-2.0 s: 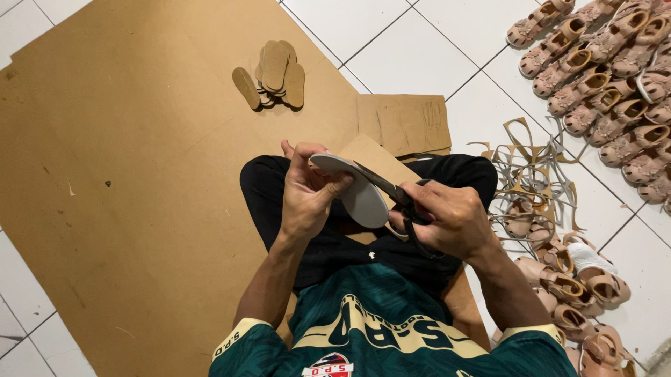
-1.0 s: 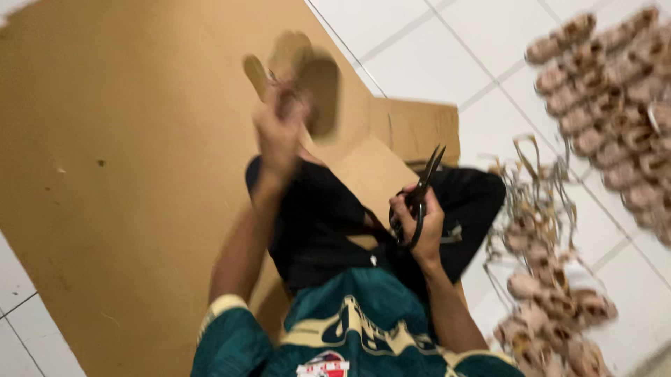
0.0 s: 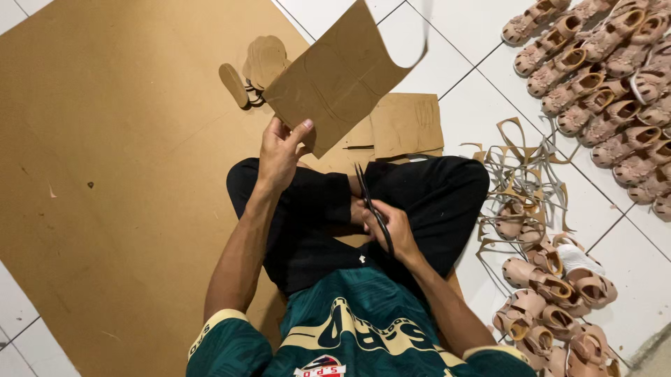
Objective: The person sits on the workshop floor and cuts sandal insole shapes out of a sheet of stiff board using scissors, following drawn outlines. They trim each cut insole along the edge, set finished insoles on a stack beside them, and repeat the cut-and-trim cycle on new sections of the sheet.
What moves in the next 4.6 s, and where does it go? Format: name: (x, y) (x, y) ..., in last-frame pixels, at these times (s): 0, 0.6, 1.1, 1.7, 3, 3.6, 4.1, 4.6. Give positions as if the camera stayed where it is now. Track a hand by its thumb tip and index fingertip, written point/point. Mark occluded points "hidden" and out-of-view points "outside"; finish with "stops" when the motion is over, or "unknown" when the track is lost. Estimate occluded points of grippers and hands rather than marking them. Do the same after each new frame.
black metal scissors: (370, 204) (372, 171) (371, 168) (377, 171) (377, 184) (382, 185) (382, 176) (375, 169)
tan board sheet with drawn outlines: (335, 79) (364, 85) (367, 85) (381, 104) (383, 114) (383, 117) (388, 126) (390, 134)
left hand: (310, 116)/(307, 109) (321, 115)/(319, 89) (325, 116)/(325, 100) (339, 133)/(337, 112) (337, 134)/(334, 117) (345, 137)/(342, 122) (347, 128)/(343, 111) (347, 137)/(343, 120)
right hand: (362, 211)/(359, 202) (360, 183)/(358, 159) (359, 180)/(358, 168) (363, 182)/(363, 183) (359, 185)/(354, 179) (366, 180)/(360, 184) (370, 180)/(360, 176) (360, 185)/(359, 177)

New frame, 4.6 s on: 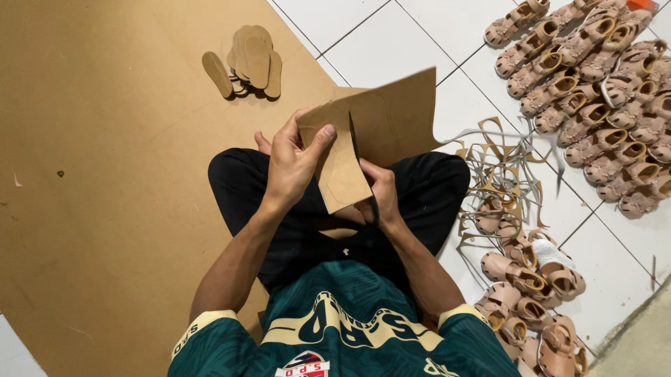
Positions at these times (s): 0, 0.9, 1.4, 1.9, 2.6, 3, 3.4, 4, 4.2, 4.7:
black metal scissors: (360, 162) (360, 170) (358, 168) (360, 169) (359, 169) (362, 141) (350, 139) (353, 135) (354, 137) (356, 142)
tan board sheet with drawn outlines: (375, 126) (376, 144) (376, 147) (375, 152) (368, 156) (374, 126) (365, 127) (368, 124) (368, 130) (367, 133)
left hand: (333, 129)/(329, 112) (339, 146)/(335, 132) (338, 151)/(333, 133) (340, 156)/(339, 141) (330, 149)/(331, 127) (336, 141)/(327, 118) (319, 116)/(331, 115) (332, 123)/(306, 100) (329, 125)/(301, 100) (325, 126)/(302, 93)
right hand: (344, 178)/(344, 171) (350, 174)/(345, 169) (348, 175)/(345, 172) (350, 176)/(349, 177) (351, 179)/(352, 184) (349, 145)/(350, 147) (343, 144)/(336, 146) (341, 143)/(341, 147) (343, 143)/(341, 150) (346, 150)/(345, 158)

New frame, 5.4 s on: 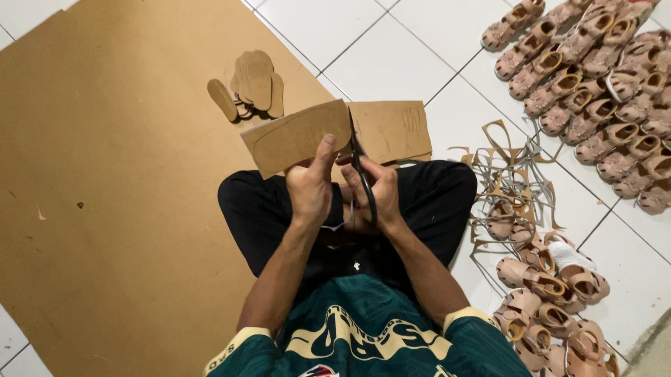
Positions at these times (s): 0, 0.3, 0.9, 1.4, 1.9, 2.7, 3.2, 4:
tan board insole: (297, 137) (300, 143) (299, 140) (300, 123) (303, 123) (300, 118) (306, 118) (311, 119)
left hand: (325, 134)/(319, 120) (328, 142)/(330, 138) (327, 144)/(328, 138) (319, 132)/(319, 129) (325, 140)/(332, 145) (322, 140)/(318, 132) (324, 141)/(316, 137) (326, 143)/(321, 126)
right hand: (341, 167)/(340, 161) (347, 165)/(348, 169) (348, 175)/(342, 168) (344, 170)/(342, 164) (349, 171)/(351, 180) (347, 177)/(346, 172) (343, 172)/(343, 166) (348, 180)/(349, 183)

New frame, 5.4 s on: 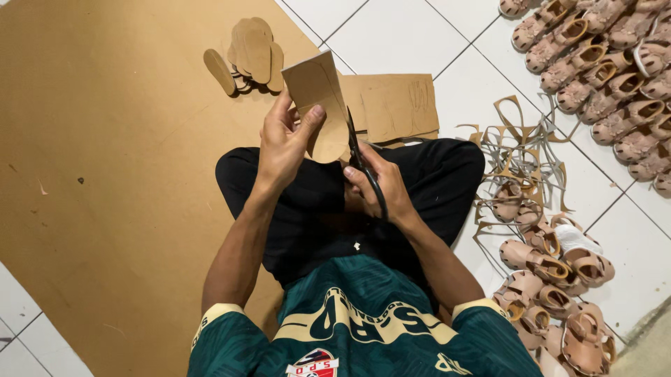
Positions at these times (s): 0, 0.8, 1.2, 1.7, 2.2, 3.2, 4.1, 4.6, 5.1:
black metal scissors: (358, 158) (361, 162) (358, 164) (357, 167) (365, 165) (375, 172) (374, 161) (370, 163) (369, 168)
tan board insole: (320, 107) (323, 117) (320, 119) (320, 124) (333, 134) (343, 155) (348, 171) (339, 174) (326, 175)
left hand: (322, 107)/(314, 78) (328, 119)/(319, 90) (318, 114)/(314, 90) (315, 117)/(306, 89) (329, 126)/(321, 102) (338, 129)/(335, 108) (347, 144)/(347, 128) (343, 146)/(346, 128) (336, 148)/(337, 141)
right hand: (348, 169)/(349, 138) (347, 170)/(345, 161) (347, 172)/(345, 169) (341, 171)/(343, 161) (347, 171)/(349, 162) (360, 167)/(351, 157) (361, 165)/(355, 148) (358, 170)/(356, 165) (360, 179)/(357, 170)

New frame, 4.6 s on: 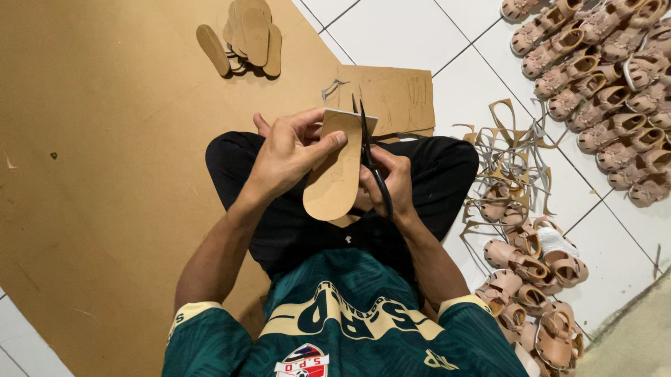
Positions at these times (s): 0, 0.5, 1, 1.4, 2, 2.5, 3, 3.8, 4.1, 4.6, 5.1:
black metal scissors: (367, 156) (366, 161) (355, 132) (355, 126) (358, 134) (362, 136) (365, 142) (354, 131) (357, 131) (361, 135) (362, 137)
tan board insole: (335, 165) (322, 165) (310, 114) (311, 123) (306, 122) (305, 120) (305, 115) (297, 108) (300, 112) (301, 109) (301, 105)
left hand: (342, 137)/(346, 118) (334, 138)/(334, 132) (335, 109)/(313, 82) (340, 113)/(321, 88) (333, 117)/(320, 87) (331, 117)/(324, 85) (331, 118)/(328, 86) (323, 108)/(330, 104) (326, 114)/(334, 110) (327, 115)/(335, 112) (328, 114)/(333, 99)
right hand: (355, 163)/(352, 157) (356, 172)/(353, 163) (344, 138)/(340, 136) (342, 136)/(340, 130) (347, 141)/(342, 134) (349, 147)/(345, 137) (352, 149)/(349, 147) (340, 141)/(340, 133) (342, 138)/(340, 135) (349, 143)/(345, 147) (350, 146)/(343, 134)

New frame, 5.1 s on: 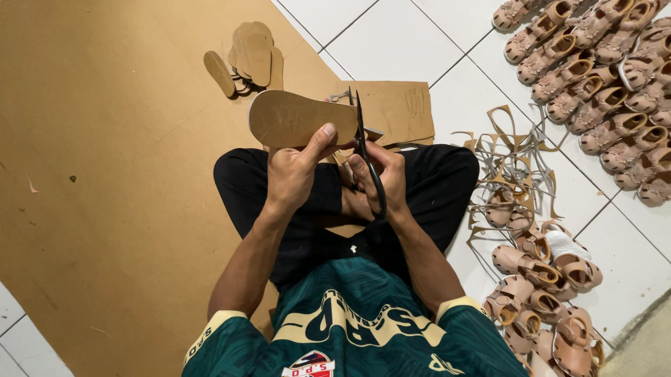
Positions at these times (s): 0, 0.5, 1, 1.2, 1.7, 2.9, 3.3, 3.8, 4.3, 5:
black metal scissors: (362, 148) (362, 148) (363, 152) (362, 152) (356, 154) (358, 159) (359, 162) (360, 163) (386, 153) (377, 151)
tan board insole: (302, 120) (305, 123) (303, 114) (302, 111) (302, 98) (308, 103) (310, 104) (311, 109) (300, 138) (353, 178)
left hand: (328, 127)/(332, 113) (331, 132)/(335, 130) (329, 131)/(332, 129) (329, 129)/(330, 130) (322, 118)/(314, 109) (324, 126)/(318, 114) (325, 129)/(319, 116) (324, 131)/(321, 120) (296, 129)/(296, 127) (338, 155)/(343, 133)
right hand: (350, 157)/(344, 146) (348, 157)/(350, 157) (353, 165)/(348, 153) (352, 164)/(345, 157) (343, 161)/(339, 155) (345, 171)/(341, 163) (344, 175)/(347, 173) (349, 176)/(354, 177) (369, 154)/(364, 150) (364, 163)/(354, 146)

